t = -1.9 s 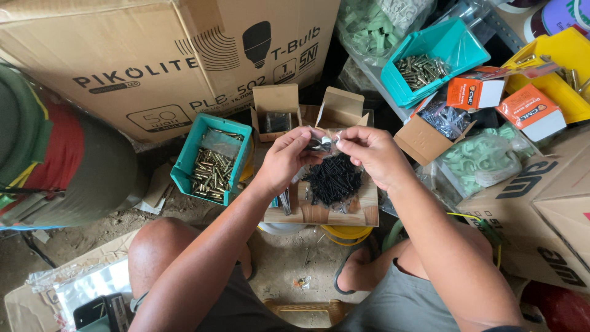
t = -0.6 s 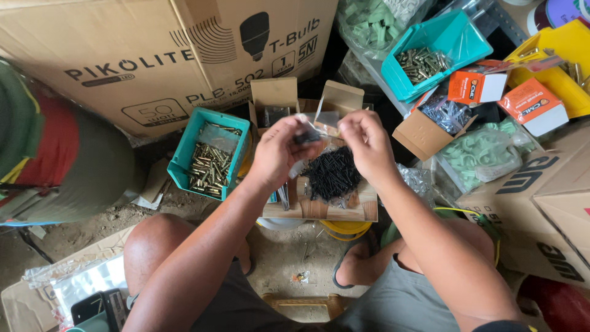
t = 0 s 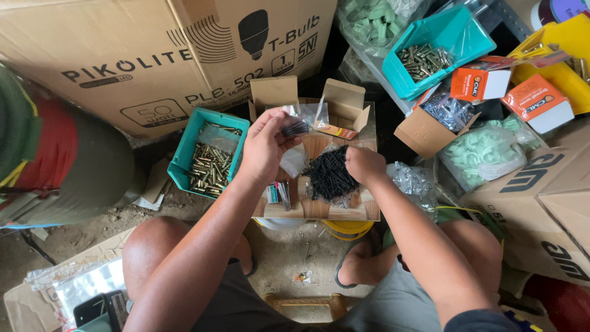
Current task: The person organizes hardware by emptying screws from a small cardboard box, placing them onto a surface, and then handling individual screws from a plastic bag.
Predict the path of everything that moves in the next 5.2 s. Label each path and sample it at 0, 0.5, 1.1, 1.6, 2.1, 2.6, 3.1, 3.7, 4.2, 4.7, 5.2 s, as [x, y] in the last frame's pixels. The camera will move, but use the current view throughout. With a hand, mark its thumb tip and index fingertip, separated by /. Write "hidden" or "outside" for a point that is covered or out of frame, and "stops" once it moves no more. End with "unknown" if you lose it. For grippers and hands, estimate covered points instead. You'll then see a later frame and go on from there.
black screw: hidden hidden [341, 116] [328, 125] [329, 134] hidden hidden hidden hidden hidden hidden
left hand: [282, 114]/[286, 113] [284, 117]/[290, 118] [280, 113]/[289, 112] [293, 120]/[304, 117] [293, 121]/[303, 118] [285, 117]/[295, 115] [290, 121]/[300, 117] [282, 114]/[293, 113] stops
right hand: [349, 159]/[351, 162] [332, 158]/[328, 152] [350, 113]/[353, 105] [338, 126]/[340, 118] [339, 128]/[328, 116] [328, 138]/[322, 120] [326, 140]/[321, 122] [349, 118]/[345, 114] [344, 160]/[344, 156] [341, 162]/[342, 159] [350, 132]/[344, 136]

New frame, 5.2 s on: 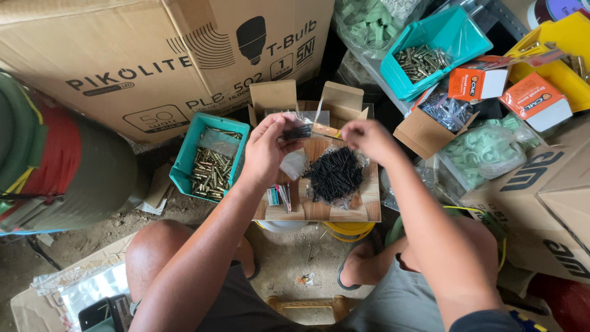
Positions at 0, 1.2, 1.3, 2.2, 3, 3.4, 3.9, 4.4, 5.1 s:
small clear plastic bag of black screws: [303, 126] [315, 134] [313, 135] [311, 134] [319, 148] [320, 145] stops
left hand: [282, 118]/[291, 118] [293, 125]/[306, 124] [294, 126]/[307, 125] [291, 124]/[304, 124] [301, 129]/[312, 130] [304, 130]/[309, 129] [303, 130]/[306, 127] [300, 130]/[304, 128] [300, 126]/[305, 125]
right hand: [348, 135]/[343, 138] [336, 128]/[333, 127] [333, 131]/[331, 129] [331, 138]/[341, 128] [322, 146]/[319, 136] [318, 157]/[314, 137] [323, 151]/[318, 134] [323, 142]/[318, 131] [328, 138]/[322, 129]

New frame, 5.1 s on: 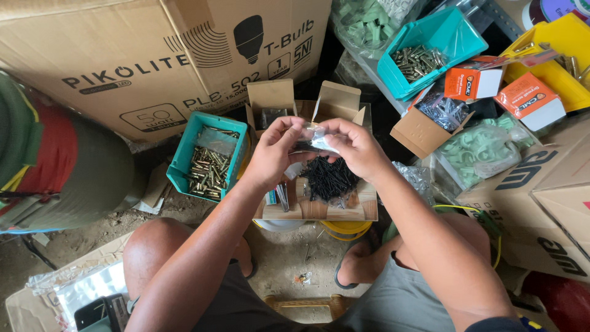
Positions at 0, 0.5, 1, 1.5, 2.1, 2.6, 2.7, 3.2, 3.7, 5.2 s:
small clear plastic bag of black screws: [315, 141] [315, 148] [308, 159] [308, 156] [306, 155] [304, 132] [301, 130] [311, 136] [311, 138] [314, 141]
black screw: hidden hidden hidden hidden hidden [345, 125] [342, 120] [327, 137] hidden hidden
left hand: [297, 125]/[303, 124] [295, 125]/[305, 133] [299, 128]/[309, 138] [300, 128]/[309, 137] [295, 125]/[305, 135] [281, 117]/[290, 123] [278, 117]/[286, 122] [290, 122]/[300, 127] [292, 125]/[304, 130] [317, 144]/[311, 125]
right hand: [326, 137]/[319, 129] [342, 136]/[327, 120] [331, 171]/[334, 156] [335, 170]/[335, 163] [325, 162]/[329, 163] [344, 129]/[342, 124] [357, 126]/[356, 120] [335, 144]/[333, 140] [327, 140]/[325, 140] [327, 144]/[326, 136]

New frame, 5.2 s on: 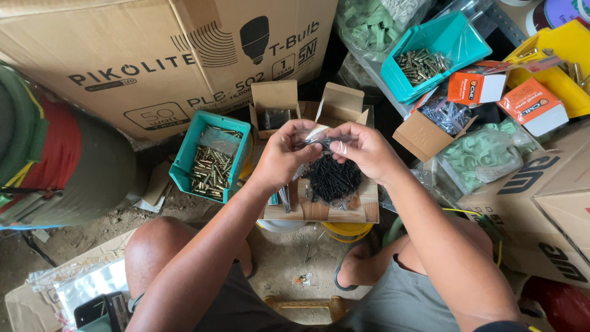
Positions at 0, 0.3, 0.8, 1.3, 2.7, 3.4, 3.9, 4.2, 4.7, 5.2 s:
small clear plastic bag of black screws: [318, 142] [323, 148] [324, 153] [313, 147] [309, 134] [306, 133] [304, 127] [305, 128] [302, 125] [313, 135]
black screw: hidden hidden hidden hidden hidden hidden [347, 109] [351, 114] [338, 117] [329, 127]
left hand: [321, 145]/[315, 126] [314, 136]/[318, 140] [309, 133]/[316, 143] [303, 130]/[311, 136] [290, 123]/[295, 126] [287, 123]/[292, 125] [283, 118]/[286, 120] [284, 119]/[289, 121] [280, 116]/[288, 116] [293, 125]/[301, 126]
right hand: [331, 145]/[330, 137] [337, 141]/[333, 141] [331, 161]/[330, 153] [337, 142]/[336, 142] [329, 162]/[334, 159] [327, 154]/[327, 145] [348, 124]/[344, 95] [349, 119]/[349, 104] [354, 131]/[347, 123] [342, 131]/[336, 127]

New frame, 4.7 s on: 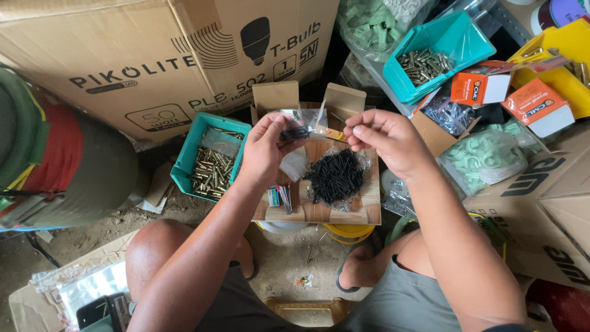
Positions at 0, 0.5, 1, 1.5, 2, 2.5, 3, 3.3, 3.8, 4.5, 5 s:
small clear plastic bag of black screws: [302, 126] [314, 137] [313, 139] [321, 148] [305, 131] [301, 135] [301, 134] [301, 134] [303, 134] [306, 133] [311, 136]
black screw: [339, 119] [330, 129] hidden hidden hidden hidden hidden hidden hidden hidden hidden
left hand: [280, 117]/[288, 118] [294, 127]/[302, 127] [295, 127]/[305, 128] [306, 134]/[314, 138] [284, 122]/[292, 123] [286, 125]/[294, 127] [286, 124]/[295, 126] [285, 124]/[294, 125] [286, 121]/[293, 122] [287, 122]/[296, 123] [293, 127]/[303, 128]
right hand: [355, 132]/[348, 124] [343, 133]/[337, 128] [331, 140]/[328, 135] [326, 147]/[325, 137] [334, 142]/[334, 137] [323, 172]/[327, 168] [342, 164]/[341, 168] [347, 162]/[349, 165] [343, 127]/[340, 119] [339, 132]/[338, 125] [333, 140]/[327, 132]

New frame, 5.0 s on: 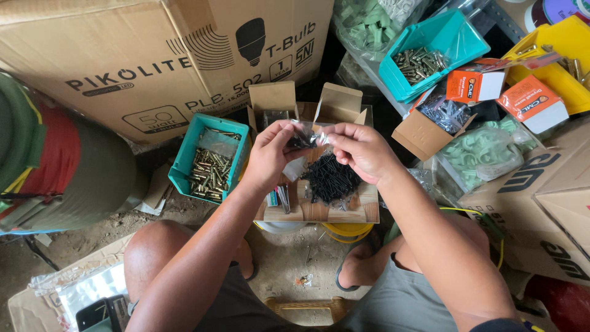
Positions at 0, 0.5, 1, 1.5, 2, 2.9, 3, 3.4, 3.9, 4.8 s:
black screw: hidden hidden hidden hidden hidden hidden [353, 124] [334, 133] [325, 129] [333, 133]
right hand: [329, 139]/[323, 131] [328, 134]/[341, 124] [330, 131]/[330, 128] [333, 160]/[333, 164] [333, 170]/[334, 164] [342, 133]/[341, 128] [348, 129]/[346, 125] [346, 137]/[336, 126] [342, 132]/[339, 122] [329, 141]/[330, 129]

